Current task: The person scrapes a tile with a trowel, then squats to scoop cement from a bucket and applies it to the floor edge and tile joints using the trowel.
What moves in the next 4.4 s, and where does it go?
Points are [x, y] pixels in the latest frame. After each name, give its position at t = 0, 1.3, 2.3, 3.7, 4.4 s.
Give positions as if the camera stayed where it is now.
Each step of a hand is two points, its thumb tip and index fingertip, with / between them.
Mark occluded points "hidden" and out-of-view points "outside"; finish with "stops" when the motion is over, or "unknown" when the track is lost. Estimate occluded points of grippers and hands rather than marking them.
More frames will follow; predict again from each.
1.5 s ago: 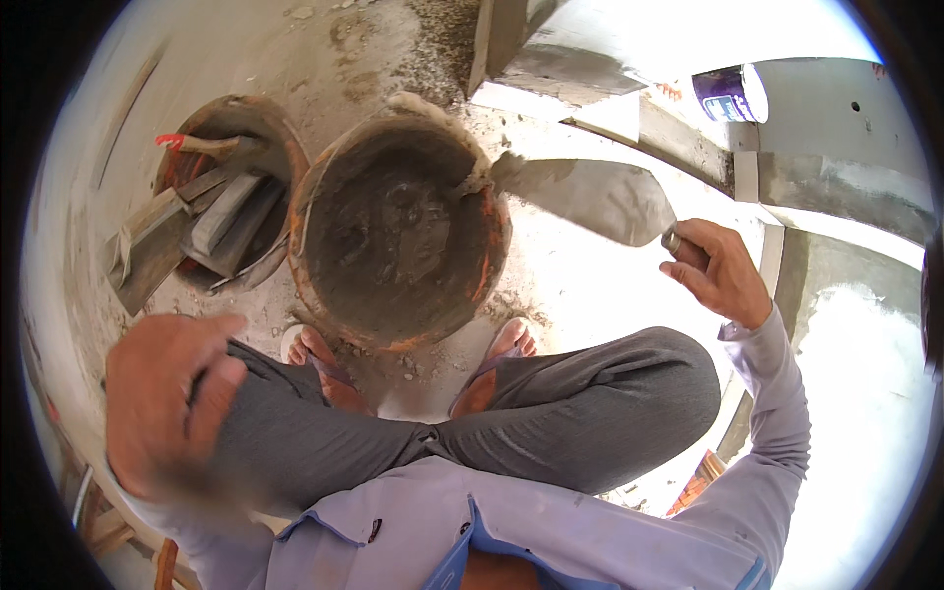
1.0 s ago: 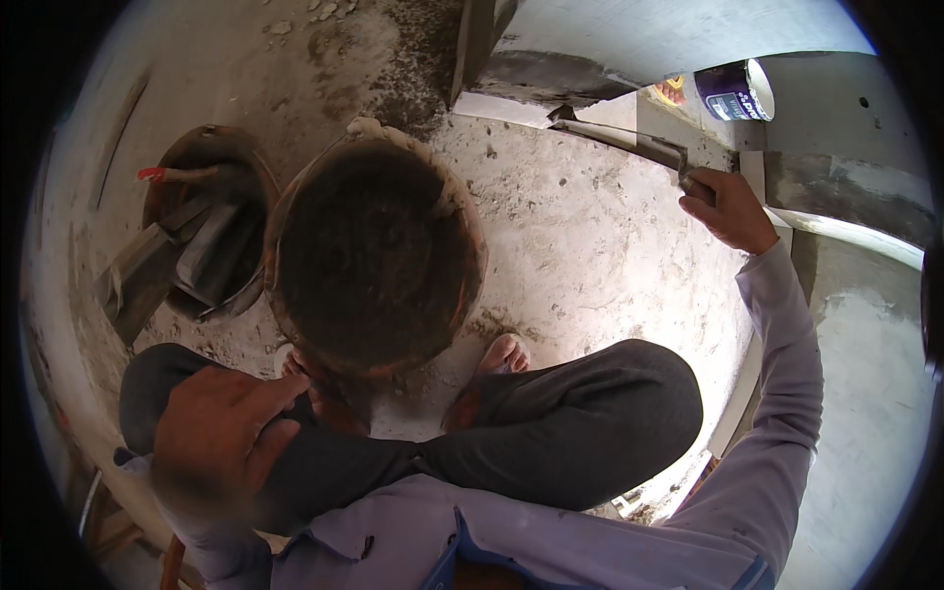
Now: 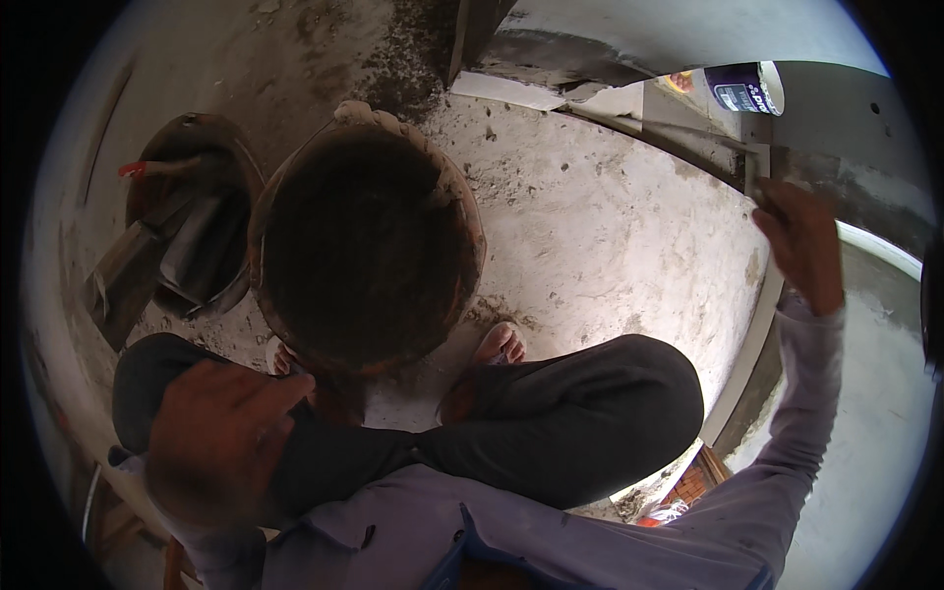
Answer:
steel trowel with wooden handle: [693, 136] [707, 57] [677, 88] [478, 218] [403, 265]
left hand: [277, 430]/[295, 383] [284, 445]/[300, 411] [294, 458]/[308, 426] [176, 465]/[184, 410] [177, 475]/[178, 435]
right hand: [754, 210]/[757, 183] [755, 171]/[764, 133] [749, 158]/[750, 142] [619, 260]/[606, 215] [493, 262]/[474, 234]

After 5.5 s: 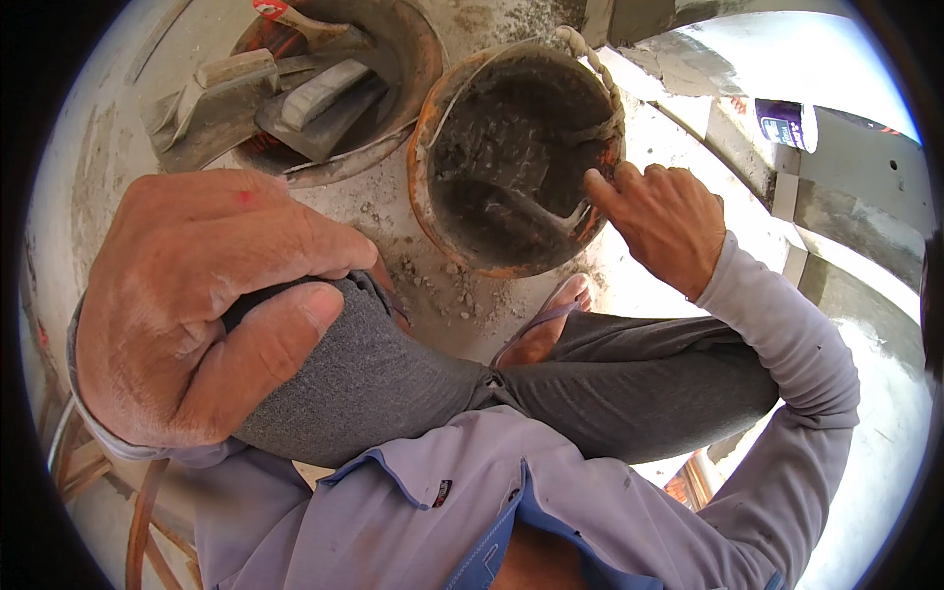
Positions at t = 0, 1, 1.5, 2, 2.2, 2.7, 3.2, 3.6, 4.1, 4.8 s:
steel trowel with wooden handle: [531, 211] [693, 153] [694, 115] [710, 103] [723, 133] [699, 85] [680, 81] [721, 121] [744, 91] [699, 124]
left hand: [289, 315]/[332, 257] [424, 282]/[438, 231] [447, 295]/[466, 258] [459, 296]/[497, 260] [453, 296]/[489, 255] [455, 332]/[488, 285] [468, 328]/[486, 289] [473, 321]/[492, 281] [475, 317]/[502, 278] [460, 293]/[508, 261]
right hand: [621, 206]/[622, 194] [720, 227]/[734, 216] [718, 176]/[732, 179] [756, 176]/[763, 175] [756, 190]/[763, 186] [746, 155]/[751, 145] [724, 144]/[729, 134] [761, 191]/[762, 168] [780, 185]/[786, 170] [722, 177]/[726, 164]

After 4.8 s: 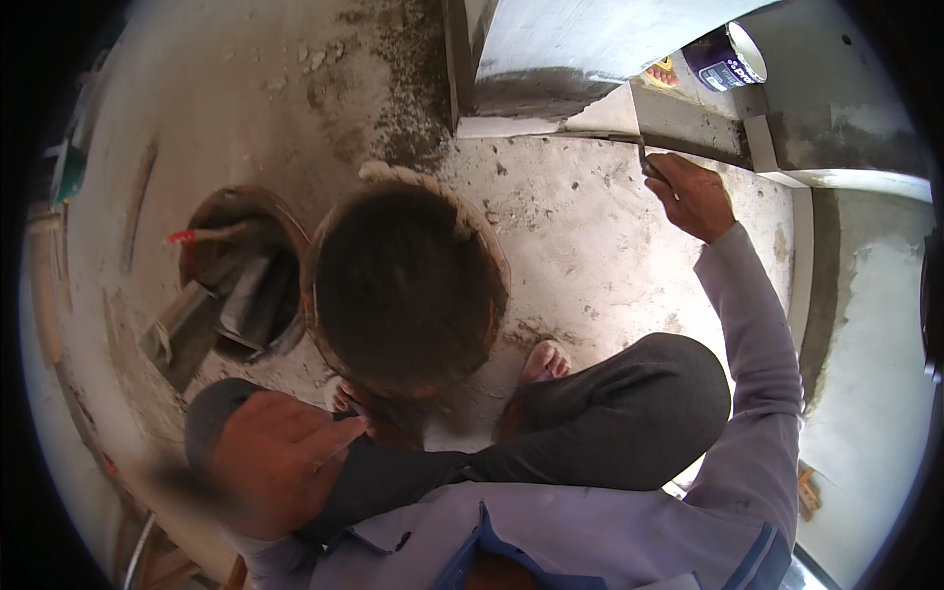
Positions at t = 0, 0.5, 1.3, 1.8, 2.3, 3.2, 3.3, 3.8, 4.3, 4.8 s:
steel trowel with wooden handle: [602, 137] [642, 125] [584, 130] [599, 131] [557, 137] [632, 110] [617, 105] [539, 106] [537, 100] [512, 104]
left hand: [335, 451]/[354, 426] [301, 349]/[302, 250] unknown
right hand: [651, 183]/[651, 165] [671, 173]/[675, 155] [618, 166]/[622, 151] [646, 169]/[649, 153] [620, 176]/[625, 162] [679, 171]/[681, 146] [669, 177]/[671, 154] [600, 161]/[608, 147] [594, 160]/[601, 146] [568, 157]/[576, 142]

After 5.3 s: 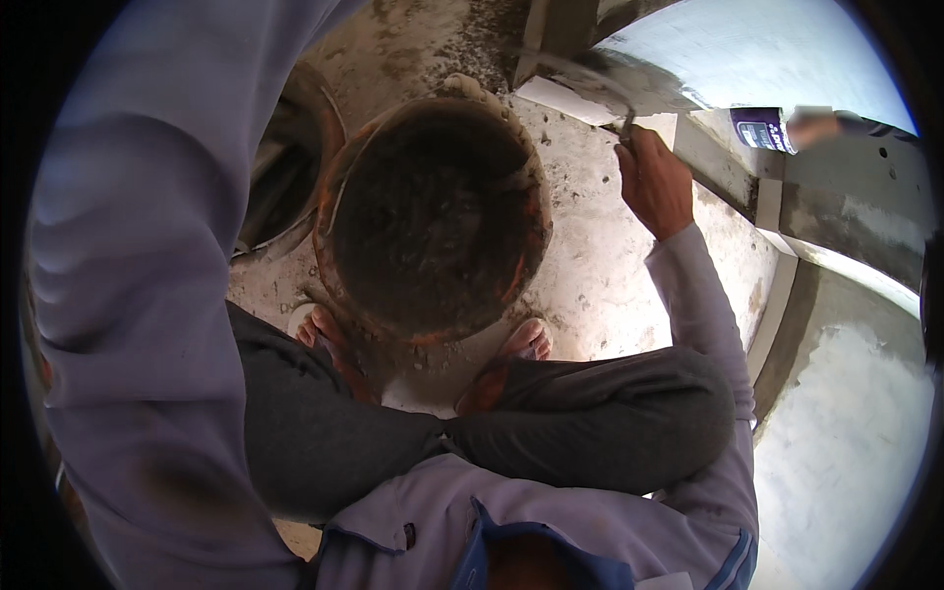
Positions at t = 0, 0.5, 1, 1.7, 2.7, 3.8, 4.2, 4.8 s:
steel trowel with wooden handle: [593, 83] [589, 89] [586, 83] [580, 88] [641, 110] [424, 251] [462, 232] [439, 275]
orange bucket of wet cement: [434, 217] [434, 217] [434, 217] [434, 217] [434, 217] [449, 216] stops
left hand: [738, 50]/[675, 1] [726, 56]/[663, 8] [716, 62]/[652, 17] [699, 66]/[634, 25] [635, 73]/[573, 41] [439, 111]/[420, 99] [450, 100]/[440, 90] [436, 113]/[434, 103]
right hand: [616, 147]/[630, 138] [612, 151]/[625, 140] [607, 145]/[621, 133] [605, 152]/[620, 143] [688, 177]/[695, 163] [525, 267]/[497, 220] [553, 252]/[543, 220] [541, 283]/[524, 249]

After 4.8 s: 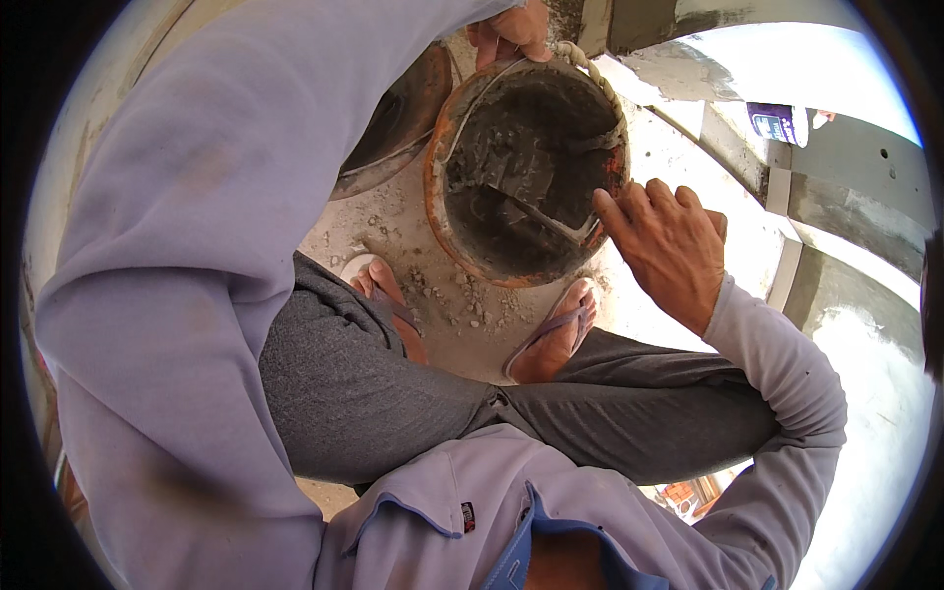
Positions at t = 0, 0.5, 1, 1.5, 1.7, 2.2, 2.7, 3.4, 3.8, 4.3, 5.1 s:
steel trowel with wooden handle: [534, 218] [536, 230] [648, 186] [677, 112] [676, 104] [683, 90] [694, 113] [676, 118] [678, 93] [672, 88] [751, 102]
left hand: [513, 75]/[507, 67] [507, 76]/[500, 72] [506, 22]/[470, 29] [533, 425]/[558, 366] [501, 414]/[521, 365] [492, 408]/[505, 382] [492, 402]/[505, 372] [483, 395]/[500, 368] [490, 379]/[505, 355] [496, 362]/[516, 337] [490, 343]/[510, 315]
right hand: [629, 229]/[618, 197] [636, 230]/[612, 207] [707, 253]/[695, 220] [706, 180]/[713, 172] [711, 173]/[720, 169] [727, 153]/[730, 151] [740, 175]/[741, 155] [719, 175]/[722, 153] [716, 154]/[719, 137] [708, 149]/[712, 134] [770, 174]/[775, 158]

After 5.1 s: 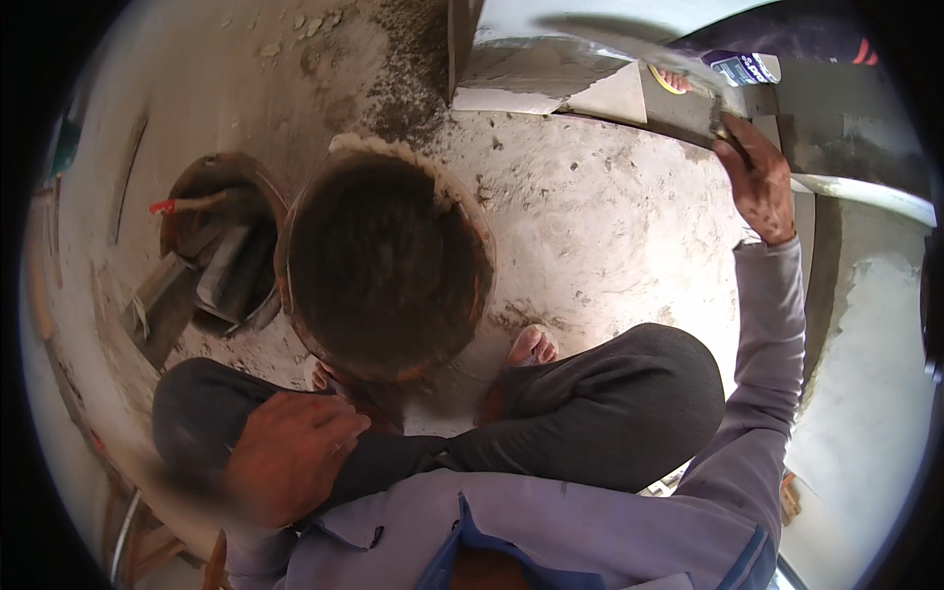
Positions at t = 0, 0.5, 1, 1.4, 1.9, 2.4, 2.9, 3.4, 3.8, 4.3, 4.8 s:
steel trowel with wooden handle: [656, 56] [731, 123] [593, 139] [599, 131] [598, 131] [607, 125] [664, 222] [571, 290] [528, 283] [478, 301] [477, 332]
orange bucket of wet cement: [385, 263] [385, 263] [385, 263] [385, 263] [385, 263] [385, 263] [385, 263] [383, 264] [419, 277] [439, 271] [446, 271]
left hand: [349, 446]/[360, 423] [142, 107]/outside unknown
right hand: [714, 143]/[714, 118] [740, 194]/[720, 184] [616, 193]/[596, 210] [630, 173]/[605, 199] [635, 173]/[620, 200] [648, 167]/[627, 198] [698, 276]/[679, 259] [673, 323]/[680, 294] [621, 291]/[641, 277] [550, 295]/[557, 283] [530, 322]/[547, 315]

